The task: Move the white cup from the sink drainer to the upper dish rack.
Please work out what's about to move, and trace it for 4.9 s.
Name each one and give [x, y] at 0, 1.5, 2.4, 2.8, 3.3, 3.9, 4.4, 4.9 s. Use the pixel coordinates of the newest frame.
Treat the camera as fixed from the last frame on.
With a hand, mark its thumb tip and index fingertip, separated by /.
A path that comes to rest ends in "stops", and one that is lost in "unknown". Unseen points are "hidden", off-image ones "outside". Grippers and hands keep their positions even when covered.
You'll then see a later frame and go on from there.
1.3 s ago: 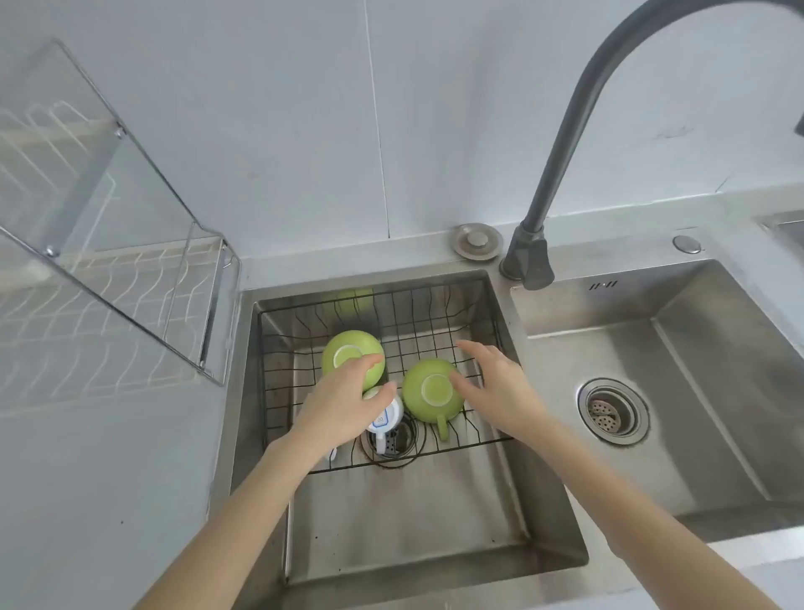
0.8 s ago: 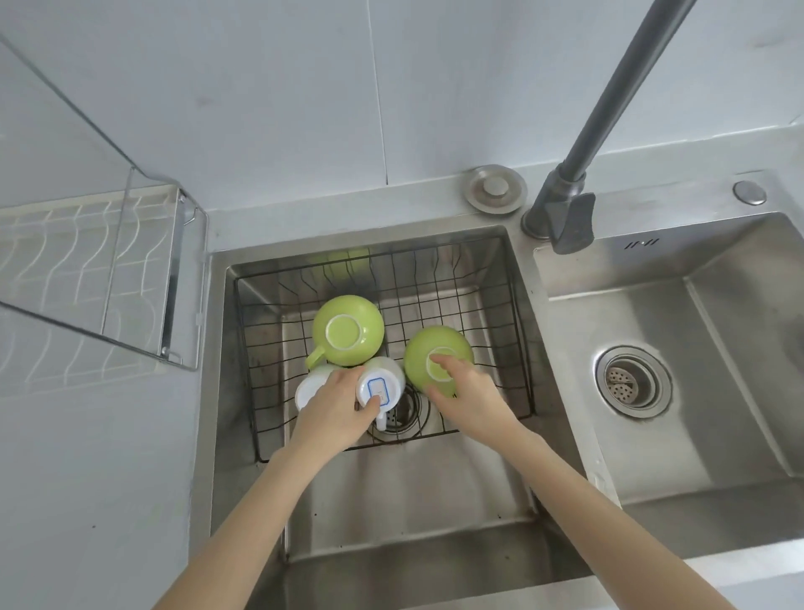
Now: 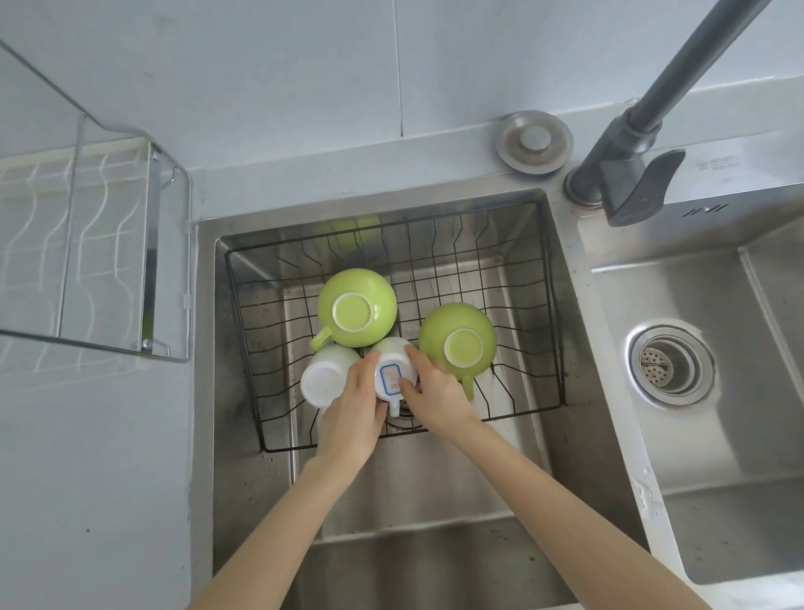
white mug with blue label: [394, 370] outside hidden hidden outside outside stops
right hand: [402, 379]/[409, 343] outside/[8, 591] unknown

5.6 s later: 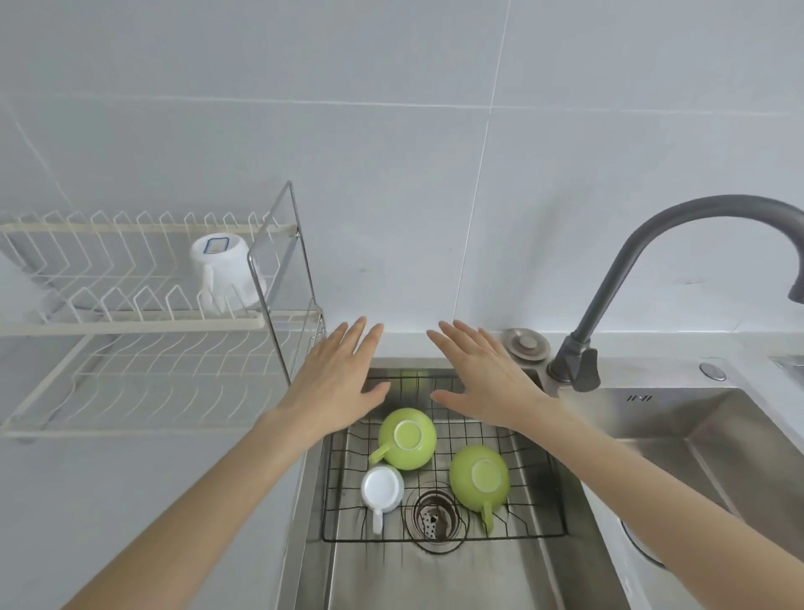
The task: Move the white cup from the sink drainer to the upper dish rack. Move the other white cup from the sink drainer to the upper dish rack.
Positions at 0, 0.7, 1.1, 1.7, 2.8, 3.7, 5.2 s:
plain white mug: [382, 489] [382, 489] [384, 486] [389, 490] [322, 433] outside [121, 271]
left hand: [392, 377]/[380, 315] [379, 469]/[371, 435] [382, 486]/[375, 458] [381, 497]/[392, 454] [317, 477]/[300, 392] outside [101, 274]/[115, 237]
right hand: [427, 389]/[426, 325] [396, 480]/[401, 447] [389, 485]/[396, 467] [404, 478]/[400, 472] [323, 466]/[335, 394] outside [92, 270]/[131, 236]

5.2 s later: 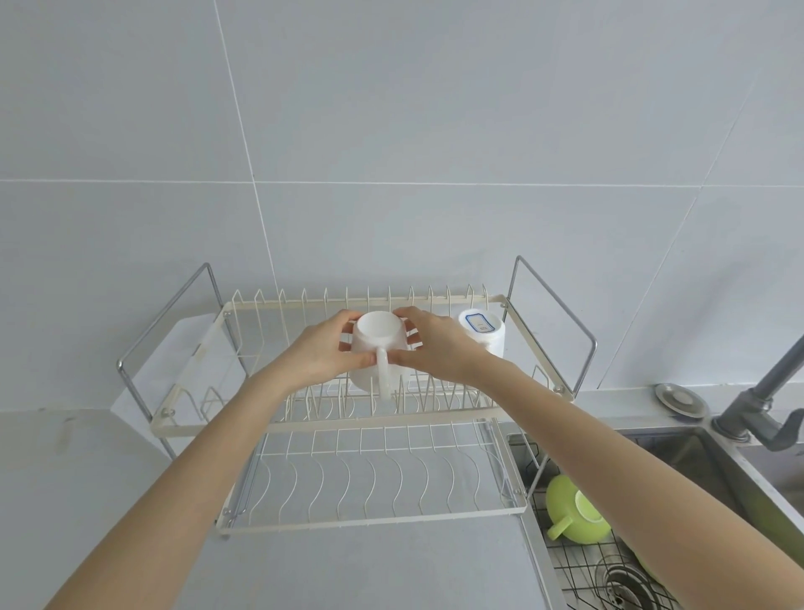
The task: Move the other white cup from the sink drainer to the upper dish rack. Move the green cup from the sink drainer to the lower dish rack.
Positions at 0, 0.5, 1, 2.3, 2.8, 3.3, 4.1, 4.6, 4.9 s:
green cup with handle: [663, 550] [663, 550] [663, 550] [663, 550] [663, 550] [663, 550] [664, 545] [686, 537] [711, 543]
left hand: [382, 358]/[371, 317] [375, 339]/[358, 292] [538, 327]/[514, 252] [769, 497]/[724, 425] [730, 540]/[681, 476] [698, 549]/[642, 519] [674, 541]/[642, 534] [700, 543]/[658, 528] [733, 581]/[668, 515]
right hand: [377, 354]/[388, 316] [432, 335]/[426, 292] [583, 356]/[575, 278] outside/[779, 436] [756, 550]/[730, 498] [708, 551]/[691, 516] [682, 532]/[677, 514] [708, 521]/[700, 501] [737, 521]/[721, 500]

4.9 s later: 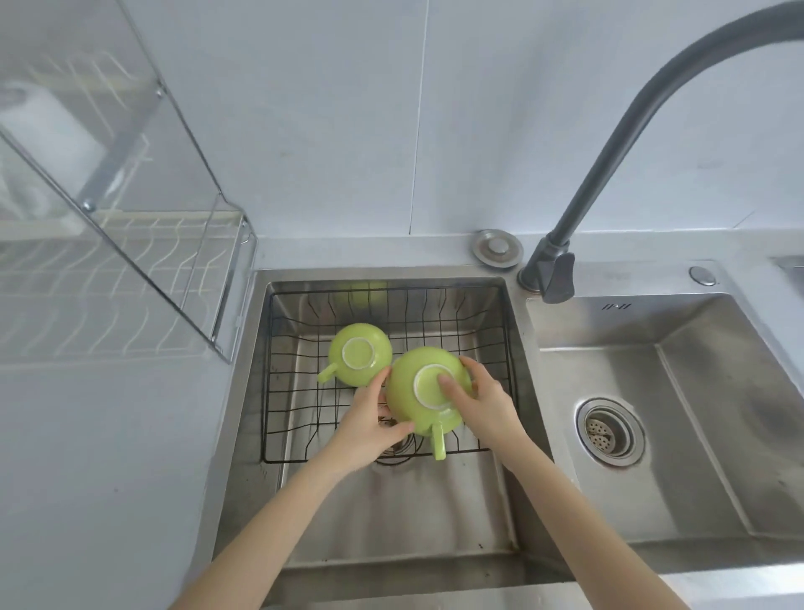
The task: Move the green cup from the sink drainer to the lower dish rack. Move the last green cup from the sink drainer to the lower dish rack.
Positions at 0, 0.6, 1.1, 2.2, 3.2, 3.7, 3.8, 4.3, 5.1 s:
green cup with handle: [428, 391] [363, 417] [198, 428] [118, 312] [162, 294] stops
left hand: [413, 425]/[391, 365] [352, 474]/[323, 366] [170, 492]/[144, 383] [89, 351]/[81, 271] [138, 317]/[146, 265] [77, 322]/[83, 266] [65, 339]/[74, 278] [112, 420]/[128, 352] [314, 400]/[314, 348]
right hand: [440, 373]/[456, 352] [342, 458]/[396, 366] [145, 476]/[234, 371] [75, 329]/[148, 270] [131, 292]/[190, 258] [92, 327]/[131, 268] [84, 347]/[122, 285] [168, 431]/[204, 361] [342, 409]/[362, 353]

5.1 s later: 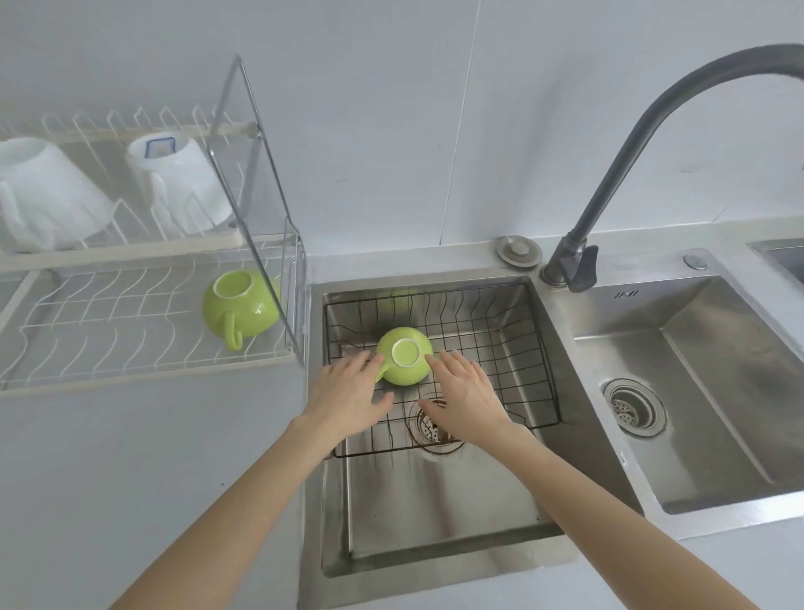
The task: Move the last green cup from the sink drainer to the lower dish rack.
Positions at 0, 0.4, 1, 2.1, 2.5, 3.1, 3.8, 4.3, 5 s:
green cup with handle: [404, 356] [404, 356] [408, 354] [427, 368] [420, 382] [317, 424] [163, 424] [132, 346] [158, 317]
left hand: [395, 387]/[385, 344] [411, 364]/[398, 334] [406, 346]/[390, 325] [412, 383]/[402, 339] [406, 412]/[387, 350] [293, 469]/[274, 393] [121, 478]/[102, 398] [94, 384]/[76, 322] [126, 338]/[109, 299]
right hand: [419, 393]/[426, 345] [426, 377]/[434, 345] [415, 362]/[431, 352] [446, 350]/[452, 339] [431, 366]/[448, 345] [292, 447]/[345, 375] [111, 452]/[178, 373] [87, 357]/[148, 301] [120, 317]/[164, 285]

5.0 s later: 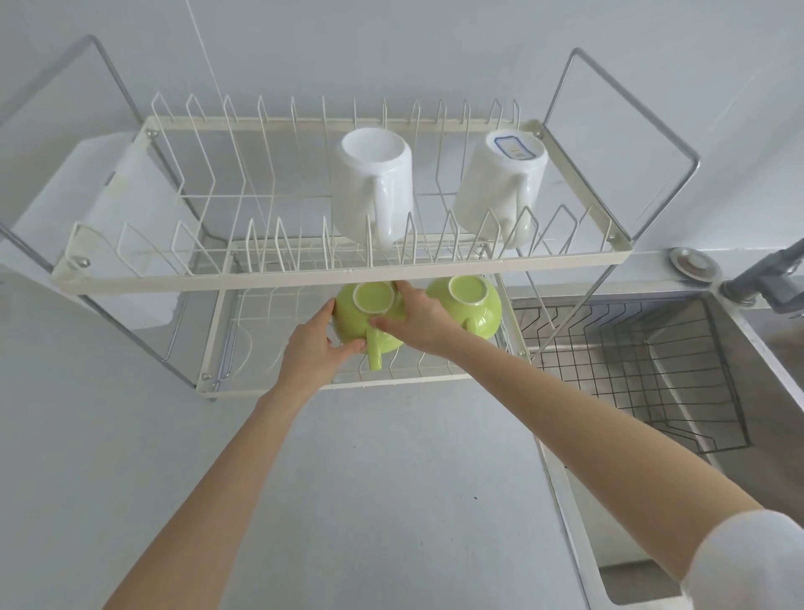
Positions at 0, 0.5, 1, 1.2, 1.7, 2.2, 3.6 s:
left hand: [368, 339]/[334, 296] [367, 338]/[333, 297] [352, 327]/[332, 286] [383, 323]/[354, 274] [396, 332]/[371, 284] [398, 338]/[375, 289] [455, 391]/[419, 311]
right hand: [371, 318]/[392, 284] [370, 319]/[388, 276] [409, 308]/[416, 269] [438, 319]/[451, 269] [447, 330]/[463, 276] [450, 335]/[465, 280] [522, 388]/[527, 296]

